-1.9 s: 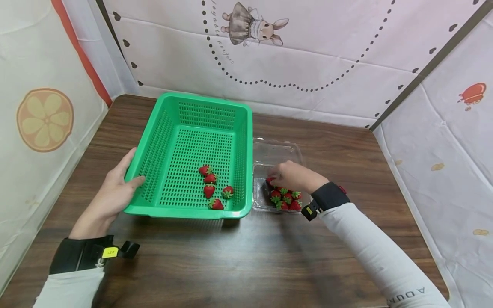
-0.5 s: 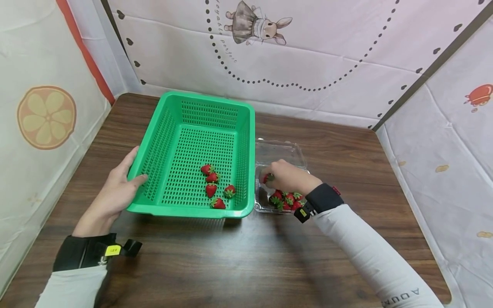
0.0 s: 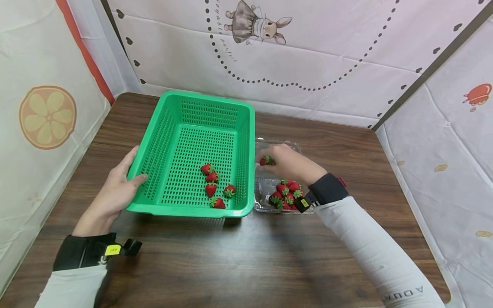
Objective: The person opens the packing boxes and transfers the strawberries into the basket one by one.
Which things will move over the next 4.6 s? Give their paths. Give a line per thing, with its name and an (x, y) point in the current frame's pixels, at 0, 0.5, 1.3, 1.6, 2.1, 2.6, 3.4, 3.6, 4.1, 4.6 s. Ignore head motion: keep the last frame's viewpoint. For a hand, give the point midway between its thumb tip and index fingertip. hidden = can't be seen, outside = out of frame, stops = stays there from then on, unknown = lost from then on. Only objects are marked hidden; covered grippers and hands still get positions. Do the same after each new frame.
red strawberry: (266, 160) (255, 154) (208, 166) (202, 175) (199, 185) stops
right hand: (248, 166) (240, 153) (193, 173) (192, 180) (189, 180) (192, 165) (263, 181) (267, 195) (264, 197) (260, 197)

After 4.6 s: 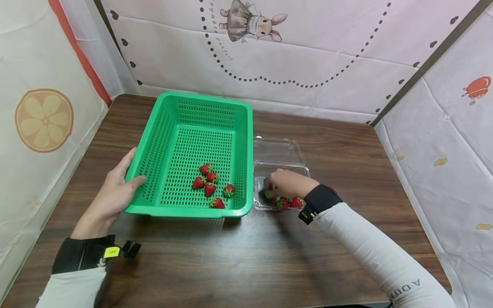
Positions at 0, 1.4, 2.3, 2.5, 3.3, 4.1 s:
red strawberry: (270, 193) (259, 165) (215, 165) (205, 167) (197, 169) (172, 173)
right hand: (258, 195) (245, 170) (201, 169) (193, 170) (190, 167) (248, 153)

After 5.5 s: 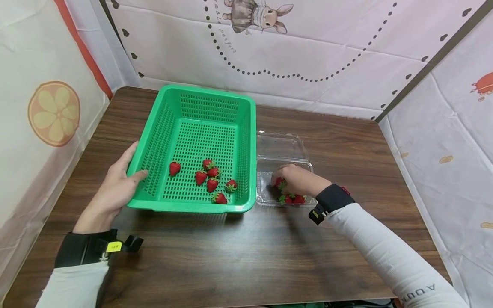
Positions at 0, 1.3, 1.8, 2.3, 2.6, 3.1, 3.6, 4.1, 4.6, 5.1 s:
red strawberry: (280, 182) (267, 169) (232, 171) (210, 169) (203, 177) (202, 184) (196, 196) stops
right hand: (267, 188) (250, 178) (217, 179) (198, 179) (197, 184) (196, 192) (199, 183) (233, 160) (270, 180) (273, 196)

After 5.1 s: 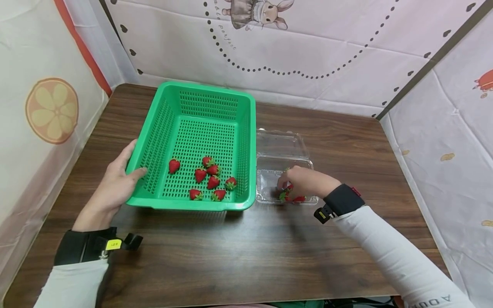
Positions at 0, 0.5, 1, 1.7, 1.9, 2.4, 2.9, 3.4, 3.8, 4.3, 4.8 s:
red strawberry: (284, 196) (283, 195) (279, 191) (277, 177) (274, 173) (255, 169) (226, 164) (208, 167) (207, 173) (207, 193) (207, 193)
right hand: (273, 194) (270, 197) (267, 194) (264, 182) (262, 179) (244, 174) (215, 169) (195, 169) (198, 179) (202, 177) (227, 155)

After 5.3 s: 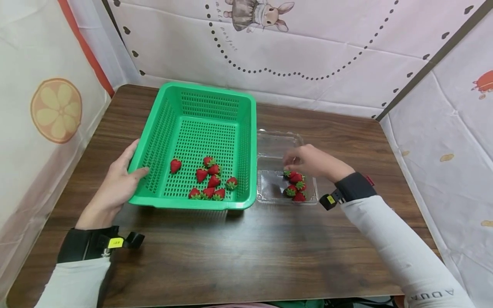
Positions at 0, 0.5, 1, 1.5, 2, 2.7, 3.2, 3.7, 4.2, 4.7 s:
red strawberry: (300, 185) (300, 184) (299, 185) (299, 186) (297, 176) (250, 161) (226, 160) (205, 176) (193, 183) (193, 183)
right hand: (274, 168) (287, 185) (287, 187) (288, 188) (282, 181) (240, 163) (213, 165) (195, 183) (194, 182) (226, 158)

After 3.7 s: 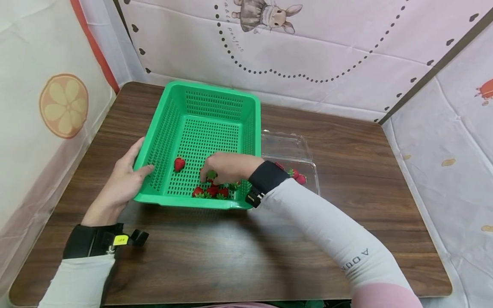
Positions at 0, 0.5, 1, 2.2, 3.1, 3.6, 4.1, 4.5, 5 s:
red strawberry: (210, 175) (199, 182) stops
red strawberry: hidden hidden hidden (294, 190) (280, 177) (261, 165) (228, 170) (209, 165) (211, 181)
right hand: (199, 182) (198, 181) (231, 157) (281, 192) (268, 181) (250, 170) (217, 164) (201, 169) (205, 173)

